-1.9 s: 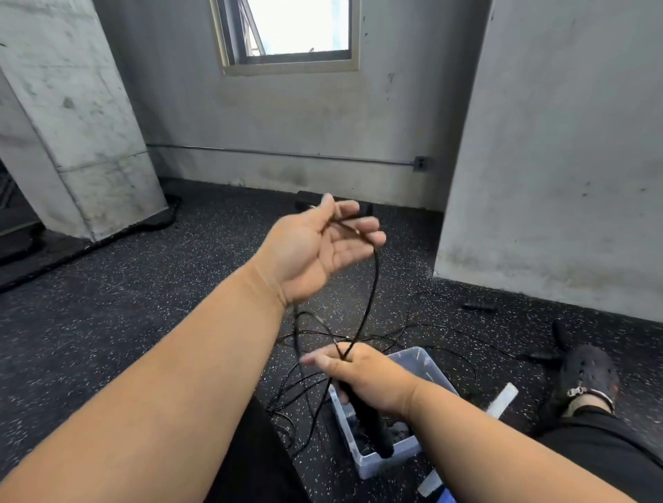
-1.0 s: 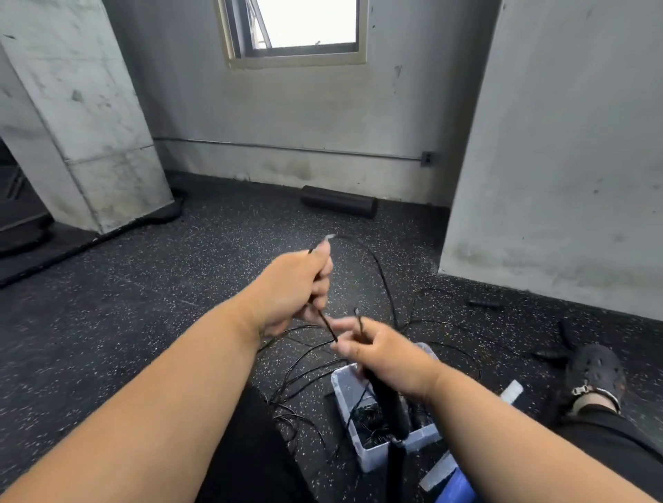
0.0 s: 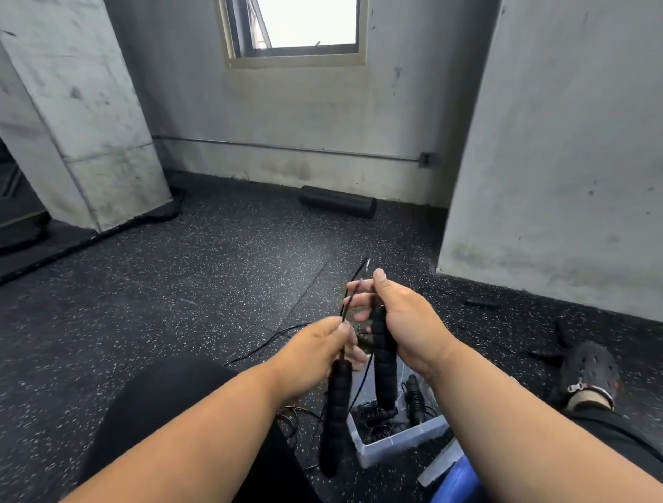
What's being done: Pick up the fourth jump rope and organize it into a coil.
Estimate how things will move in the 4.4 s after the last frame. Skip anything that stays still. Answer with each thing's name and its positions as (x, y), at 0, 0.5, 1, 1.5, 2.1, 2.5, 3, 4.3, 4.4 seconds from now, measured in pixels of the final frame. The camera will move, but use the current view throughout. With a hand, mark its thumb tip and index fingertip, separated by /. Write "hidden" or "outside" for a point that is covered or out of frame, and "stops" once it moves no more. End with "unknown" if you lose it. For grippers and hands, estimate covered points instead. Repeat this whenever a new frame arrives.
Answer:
black jump rope with foam handles: (363, 384) (342, 393) (332, 357) (327, 361) (328, 359) (356, 346) (343, 317) (361, 385) (360, 373)
left hand: (349, 326)/(355, 344) (368, 325)/(359, 323) (316, 292)/(306, 291) (294, 301)/(295, 294) (298, 306)/(300, 295) (306, 289)/(298, 300) (337, 360)/(338, 343) (343, 401)/(349, 377) (350, 395)/(352, 363)
right hand: (376, 271)/(348, 288) (367, 291)/(340, 304) (324, 324)/(312, 346) (317, 345)/(306, 368) (313, 379)/(316, 376) (369, 366)/(370, 353) (356, 333)/(338, 272) (337, 347)/(349, 336) (349, 336)/(367, 333)

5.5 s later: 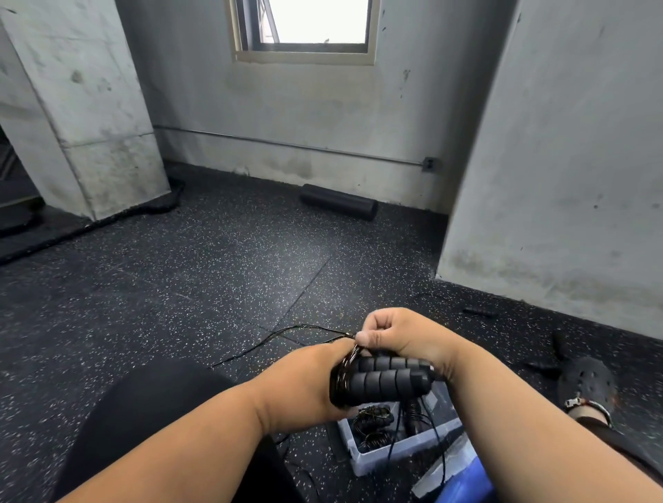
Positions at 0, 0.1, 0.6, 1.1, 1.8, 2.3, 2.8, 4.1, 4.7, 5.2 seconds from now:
black jump rope with foam handles: (360, 382) (357, 370) (320, 330) (352, 393) (321, 338) (357, 384) (308, 317) (324, 331) (351, 348) (352, 333)
left hand: (358, 405)/(363, 361) (362, 403)/(366, 348) (327, 357)/(324, 313) (340, 410)/(349, 375) (323, 361)/(322, 318) (356, 428)/(372, 359) (327, 344)/(305, 298) (323, 357)/(321, 310) (361, 392)/(363, 329) (367, 373)/(354, 347)
right hand: (350, 343)/(363, 344) (357, 338)/(369, 344) (341, 363)/(349, 377) (344, 380)/(363, 361) (340, 362)/(352, 373) (359, 358)/(369, 349) (341, 366)/(351, 376) (345, 349)/(362, 360) (377, 335)/(386, 342) (354, 364)/(354, 384)

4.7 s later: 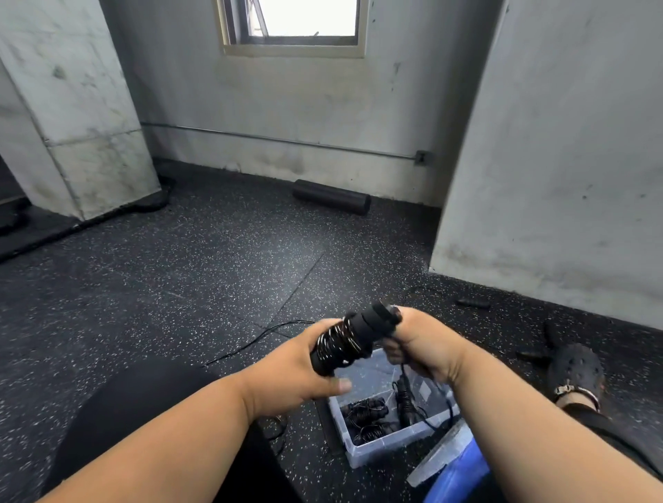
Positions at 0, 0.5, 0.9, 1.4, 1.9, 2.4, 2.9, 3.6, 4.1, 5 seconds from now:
black jump rope with foam handles: (342, 343) (343, 328) (338, 323) (353, 344) (343, 391) (370, 387) (325, 308) (322, 311) (327, 317) (322, 311)
left hand: (352, 386)/(354, 324) (357, 368)/(346, 342) (350, 365)/(336, 327) (347, 380)/(345, 379) (349, 411)/(331, 405) (366, 427)/(373, 399) (346, 328)/(330, 305) (343, 326)/(352, 333) (347, 333)/(351, 337) (338, 316)/(357, 343)
right hand: (368, 329)/(377, 336) (346, 359)/(346, 379) (338, 355)/(339, 382) (376, 320)/(373, 330) (300, 361)/(312, 355) (342, 338)/(356, 346) (343, 338)/(350, 358) (360, 321)/(362, 330) (372, 312)/(368, 319) (357, 318)/(360, 328)

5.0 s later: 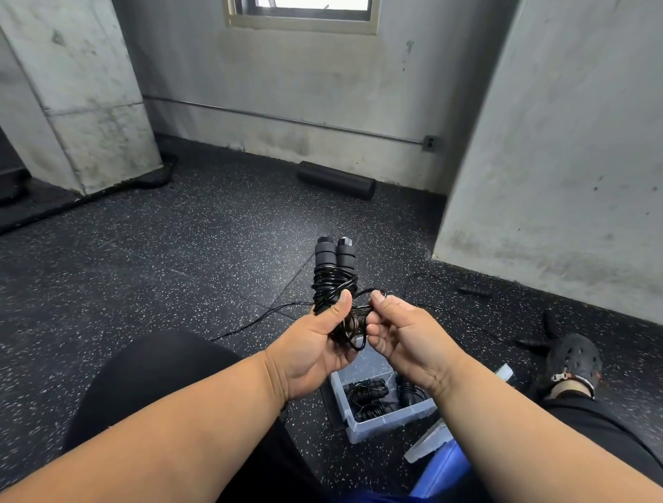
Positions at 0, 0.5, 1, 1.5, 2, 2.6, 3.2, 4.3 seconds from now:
black jump rope with foam handles: (336, 288) (343, 291) (333, 289) (322, 282) (317, 281) (323, 280) stops
left hand: (352, 294)/(371, 321) (353, 294)/(374, 319) (349, 290)/(347, 301) (341, 287)/(338, 297) (331, 283)/(330, 294) (342, 288)/(335, 293) (343, 288)/(337, 293) (337, 288)/(338, 292)
right hand: (369, 297)/(373, 306) (368, 295)/(373, 306) (356, 308)/(352, 297) (338, 326)/(341, 338) (340, 320)/(349, 304) (339, 313)/(344, 304) (344, 317)/(337, 321) (342, 319)/(338, 319)

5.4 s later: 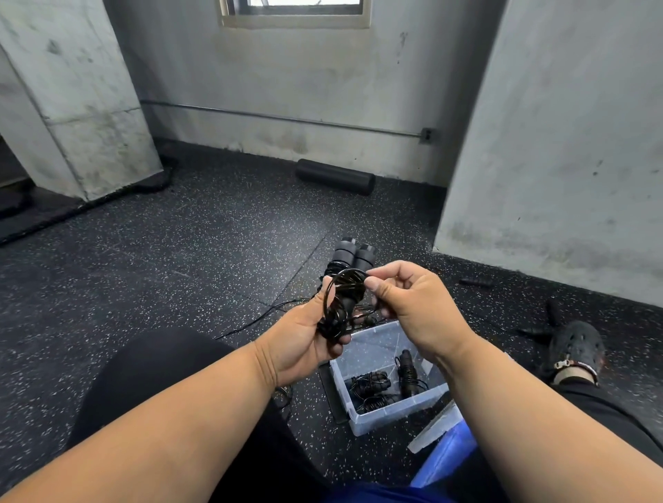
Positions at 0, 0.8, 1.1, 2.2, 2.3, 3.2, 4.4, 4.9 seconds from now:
black jump rope with foam handles: (344, 289) (345, 293) (348, 298) (348, 303) (353, 299) (342, 310) (354, 318) (352, 324)
left hand: (332, 278)/(362, 300) (351, 303)/(359, 308) (360, 313)/(361, 303) (365, 305)/(369, 315) (370, 303)/(371, 316) (354, 307)/(354, 314) (369, 310)/(367, 324) (369, 322)/(365, 327)
right hand: (366, 285)/(367, 280) (360, 287)/(367, 287) (363, 297)/(362, 290) (369, 290)/(379, 290) (374, 284)/(382, 282) (367, 295)/(361, 292) (384, 306)/(389, 309) (372, 313)/(376, 321)

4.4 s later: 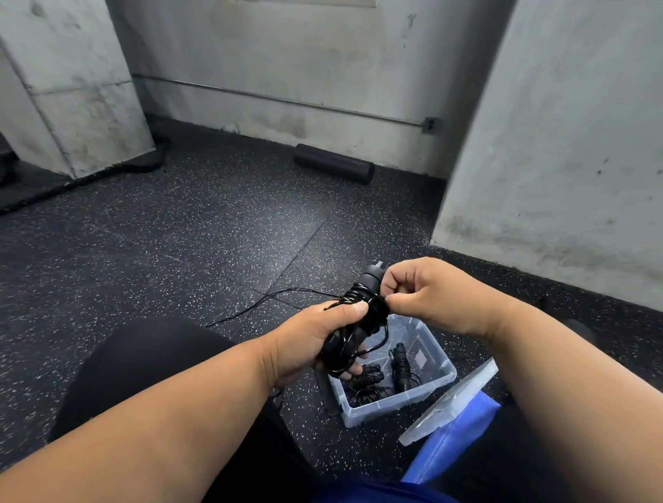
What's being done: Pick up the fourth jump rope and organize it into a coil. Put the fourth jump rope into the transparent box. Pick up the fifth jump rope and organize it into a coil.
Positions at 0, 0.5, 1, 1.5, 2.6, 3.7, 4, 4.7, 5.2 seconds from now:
black jump rope with foam handles: (355, 314) (352, 320) (351, 301) (345, 298) (395, 344) (389, 350) (382, 357) (385, 363) (385, 363)
left hand: (372, 307)/(367, 321) (371, 319)/(365, 324) (362, 288)/(365, 305) (357, 288)/(360, 309) (359, 261)/(354, 276) (383, 272)/(377, 294) (387, 272)/(379, 294) (385, 277)/(377, 292) (372, 274)/(368, 285)
right hand: (387, 303)/(392, 306) (374, 309)/(377, 318) (382, 272)/(391, 281) (380, 250)/(377, 244) (388, 330)/(398, 326) (378, 355)/(397, 343) (379, 359)/(386, 349) (393, 362)/(387, 358) (394, 364)/(387, 358)

